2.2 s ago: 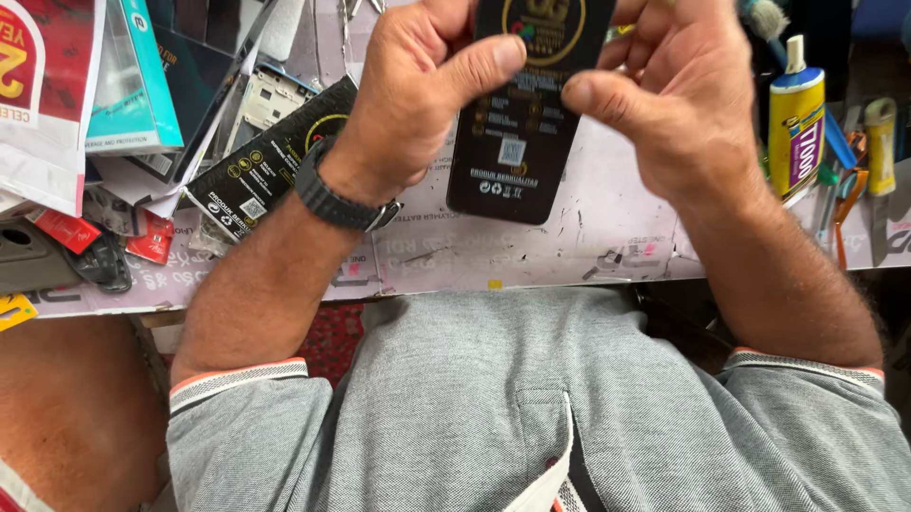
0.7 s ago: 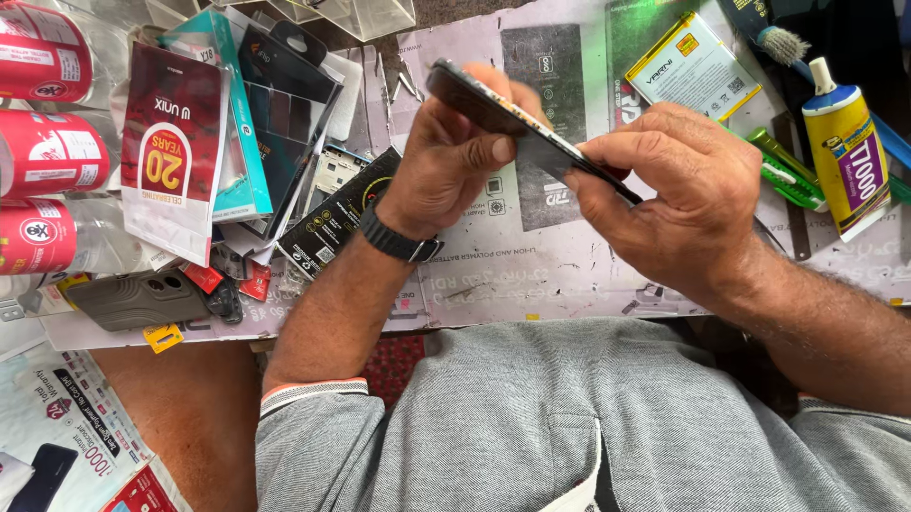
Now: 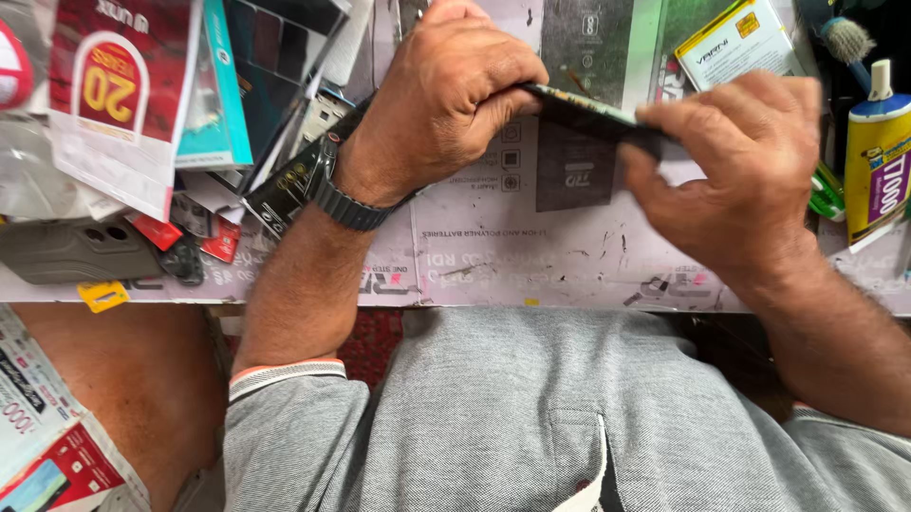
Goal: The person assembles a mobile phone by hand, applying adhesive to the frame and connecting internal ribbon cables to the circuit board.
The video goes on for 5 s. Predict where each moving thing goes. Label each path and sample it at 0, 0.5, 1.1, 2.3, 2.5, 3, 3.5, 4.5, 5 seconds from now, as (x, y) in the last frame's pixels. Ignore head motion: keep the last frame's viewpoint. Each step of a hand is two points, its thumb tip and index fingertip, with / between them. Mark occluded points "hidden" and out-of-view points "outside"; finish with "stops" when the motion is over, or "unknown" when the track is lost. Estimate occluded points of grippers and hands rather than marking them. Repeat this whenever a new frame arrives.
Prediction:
black phone with exposed circuit board: (569, 108) (561, 100) (551, 104) (600, 113) (605, 112) (617, 121) (639, 117) (609, 90) (640, 67)
left hand: (534, 104)/(531, 91) (537, 102)/(528, 95) (539, 122)/(541, 82) (568, 120)/(561, 103) (578, 128)/(578, 95) (579, 141)/(587, 107) (631, 142)/(635, 102) (591, 87)/(584, 84) (620, 58)/(610, 55)
right hand: (642, 151)/(653, 125) (604, 128)/(607, 101) (583, 116)/(594, 110) (632, 137)/(640, 114) (631, 132)/(643, 113) (646, 142)/(660, 128) (658, 129)/(671, 118) (624, 108)/(641, 86) (650, 83)/(659, 73)

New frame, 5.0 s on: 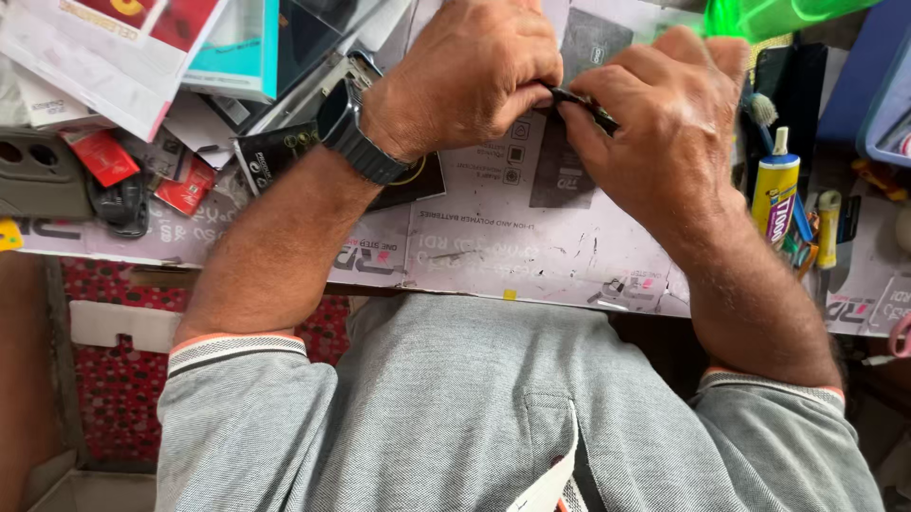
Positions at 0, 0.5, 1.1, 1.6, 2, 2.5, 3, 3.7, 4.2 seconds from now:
black phone with exposed circuit board: (569, 100) (548, 102) (562, 113) (564, 118) (568, 122) (567, 129) (564, 128) (586, 135) (623, 129)
left hand: (552, 92)/(545, 88) (534, 106)/(545, 84) (550, 118)/(560, 104) (552, 124)/(558, 109) (556, 125)/(561, 110) (546, 125)/(543, 121) (536, 130)/(527, 124) (561, 127)/(558, 122) (593, 130)/(602, 119)
right hand: (577, 112)/(586, 104) (567, 121)/(581, 122) (568, 131)/(577, 118) (572, 137)/(583, 123) (571, 139)/(583, 124) (587, 149)/(598, 134) (583, 145)/(585, 135) (598, 149)/(606, 138) (620, 145)/(648, 128)

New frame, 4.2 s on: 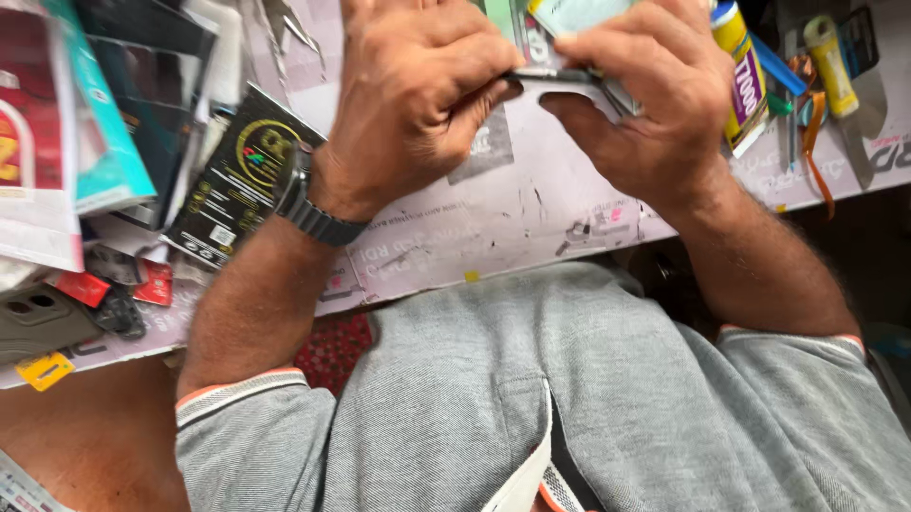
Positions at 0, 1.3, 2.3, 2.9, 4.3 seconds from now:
black phone with exposed circuit board: (541, 77) (475, 60) (458, 67) (443, 71) (435, 80)
left hand: (504, 91)/(504, 78) (481, 82)/(469, 38) (444, 88)/(427, 52) (441, 93)/(423, 36) (428, 85)/(415, 77)
right hand: (549, 94)/(574, 63) (483, 72)/(505, 48) (468, 91)/(498, 53) (482, 83)/(489, 65) (476, 89)/(464, 80)

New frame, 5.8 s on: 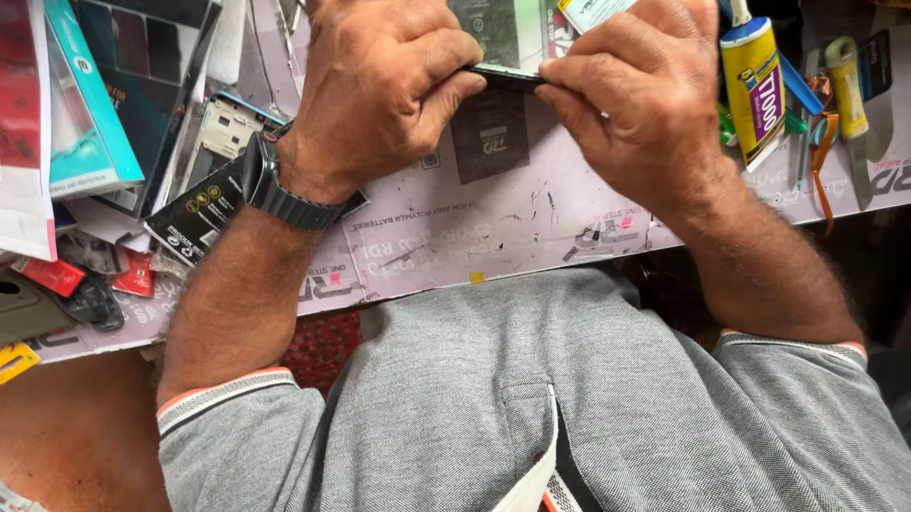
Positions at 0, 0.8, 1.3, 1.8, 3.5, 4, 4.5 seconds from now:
black phone with exposed circuit board: (507, 75) (532, 84) (549, 82) (528, 34) (474, 141) (470, 134) (474, 125)
left hand: (469, 87)/(458, 70) (470, 80)/(461, 71) (515, 147)/(550, 27) (533, 112)/outside (440, 134)/(434, 125) (455, 135)/(434, 122) (456, 137)/(431, 126)
right hand: (559, 93)/(556, 81) (589, 101)/(605, 75) (610, 77)/(610, 61) outside/(618, 18) unknown

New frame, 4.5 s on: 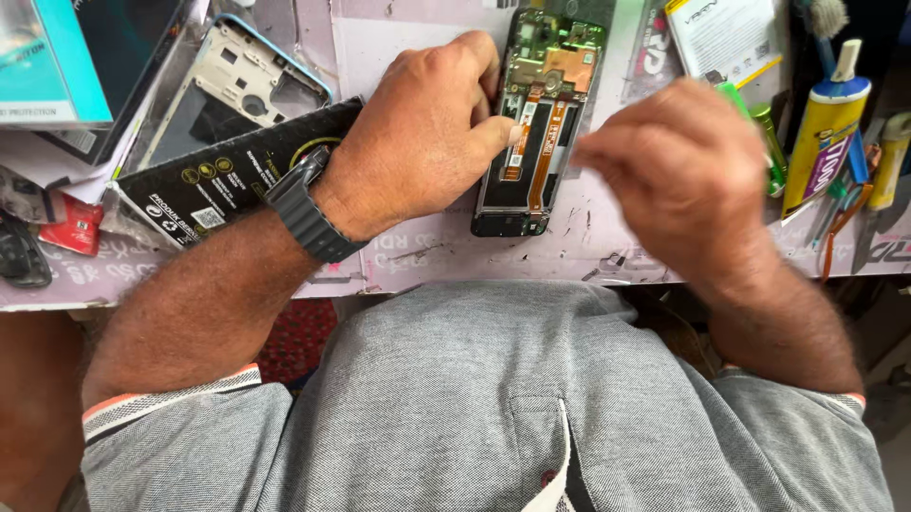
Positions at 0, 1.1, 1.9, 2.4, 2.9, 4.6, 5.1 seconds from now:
black phone with exposed circuit board: (538, 117) (539, 131) (540, 129) (534, 130) (534, 131) (524, 129) (525, 124)
left hand: (511, 124)/(485, 104) (504, 141)/(479, 83) (511, 122)/(495, 84) (522, 90)/(503, 57) (515, 80)/(493, 52) (530, 177)/(462, 73) (508, 215)/(478, 144)
right hand: (577, 148)/(602, 145) (559, 120)/(560, 95) (562, 124)/(555, 101) (557, 119)/(547, 104) (565, 126)/(539, 112) (545, 96)/(532, 81) (589, 60)/(591, 71)

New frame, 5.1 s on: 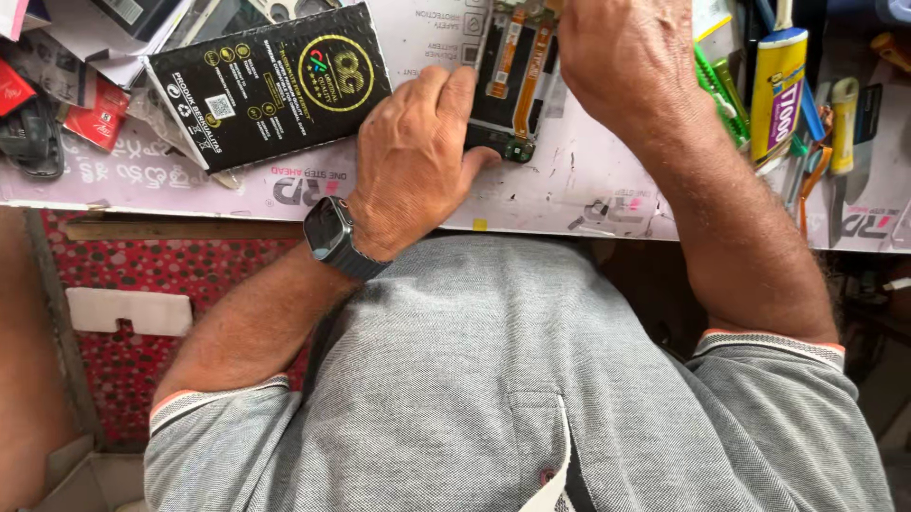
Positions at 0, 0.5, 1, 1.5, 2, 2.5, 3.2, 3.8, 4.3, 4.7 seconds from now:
black phone with exposed circuit board: (515, 60) (522, 56) (531, 51) (545, 38) (549, 45) (542, 56) (543, 52) (543, 56) (544, 58) (550, 60)
left hand: (495, 155)/(470, 69) (509, 133)/outside (525, 52)/(531, 22) (523, 55)/outside (523, 63)/(539, 3) (520, 64)/(539, 3) (521, 52)/outside (525, 51)/outside (532, 41)/(530, 0) (532, 44)/(532, 10)

